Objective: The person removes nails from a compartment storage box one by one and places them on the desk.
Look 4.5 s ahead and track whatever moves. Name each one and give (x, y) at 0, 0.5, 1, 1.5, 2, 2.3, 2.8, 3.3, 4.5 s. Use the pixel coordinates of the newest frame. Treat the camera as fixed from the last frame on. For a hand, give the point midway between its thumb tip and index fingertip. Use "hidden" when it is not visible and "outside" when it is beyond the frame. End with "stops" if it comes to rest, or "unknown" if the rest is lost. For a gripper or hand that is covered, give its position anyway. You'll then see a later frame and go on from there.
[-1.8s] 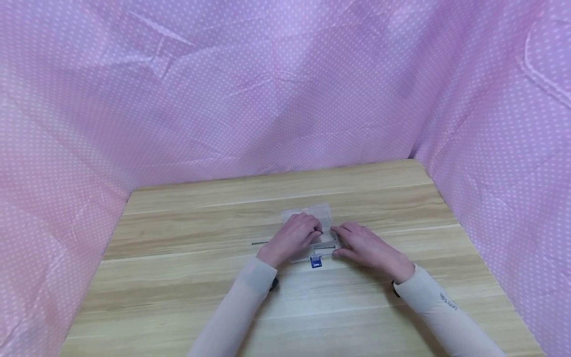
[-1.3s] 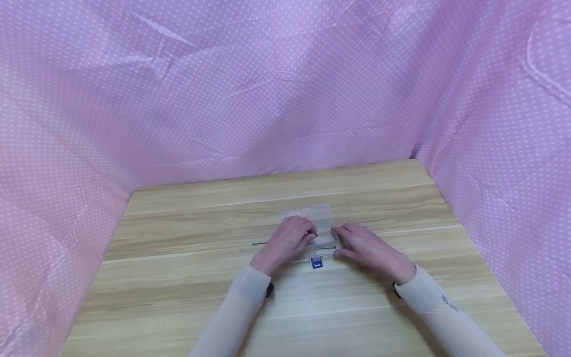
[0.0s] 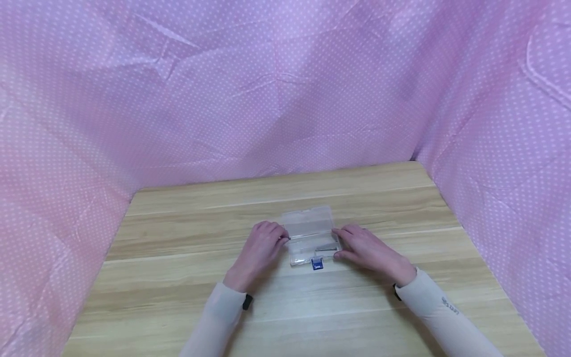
metal nail: (286, 238) (272, 241) (269, 243) (270, 246) hidden hidden hidden hidden (260, 248)
left hand: (285, 241) (272, 245) (268, 248) (269, 248) (269, 249) (269, 250) (271, 247) (283, 250) (302, 257)

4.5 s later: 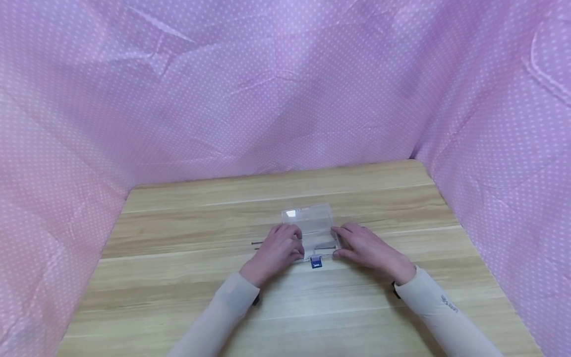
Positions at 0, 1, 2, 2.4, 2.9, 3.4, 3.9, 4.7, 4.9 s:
metal nail: hidden (308, 253) hidden hidden hidden hidden hidden (306, 243) (304, 240)
left hand: (302, 257) (303, 256) (307, 252) (306, 252) (311, 253) (311, 249) (310, 251) (308, 247) (306, 245)

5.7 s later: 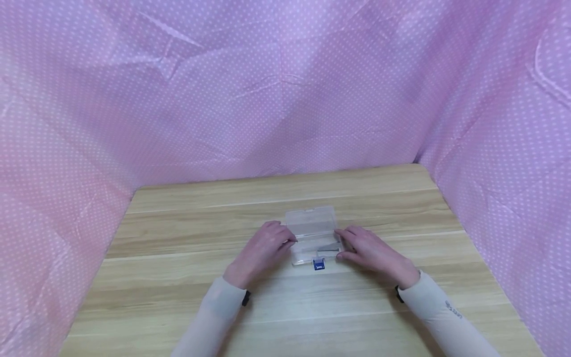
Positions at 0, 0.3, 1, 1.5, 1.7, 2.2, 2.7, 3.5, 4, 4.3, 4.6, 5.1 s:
metal nail: (292, 241) (285, 241) (271, 246) (267, 251) (267, 253) (268, 257) (268, 258) (266, 259) stops
left hand: (292, 245) (285, 246) (270, 251) (267, 255) (267, 257) (270, 260) (269, 261) (267, 262) (264, 261) (267, 261) (274, 261) (291, 258)

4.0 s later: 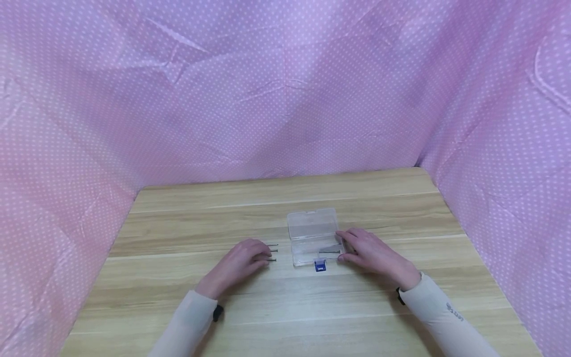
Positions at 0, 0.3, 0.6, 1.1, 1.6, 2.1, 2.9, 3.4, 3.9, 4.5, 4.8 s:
left hand: (267, 263) (270, 263) (277, 263) (294, 260) (318, 255) (331, 255) stops

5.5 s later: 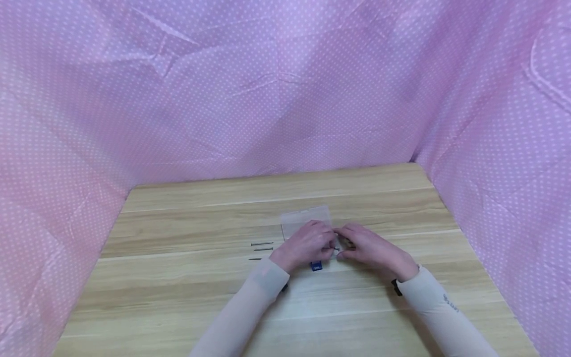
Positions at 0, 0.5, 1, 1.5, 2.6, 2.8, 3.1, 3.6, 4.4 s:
metal nail: (334, 248) (334, 244) (329, 240) (320, 241) (292, 244) (285, 245) (276, 246) (264, 250) (260, 257)
left hand: (330, 251) (333, 248) (329, 244) (321, 244) (290, 247) (283, 248) (274, 250) (263, 254) (259, 261)

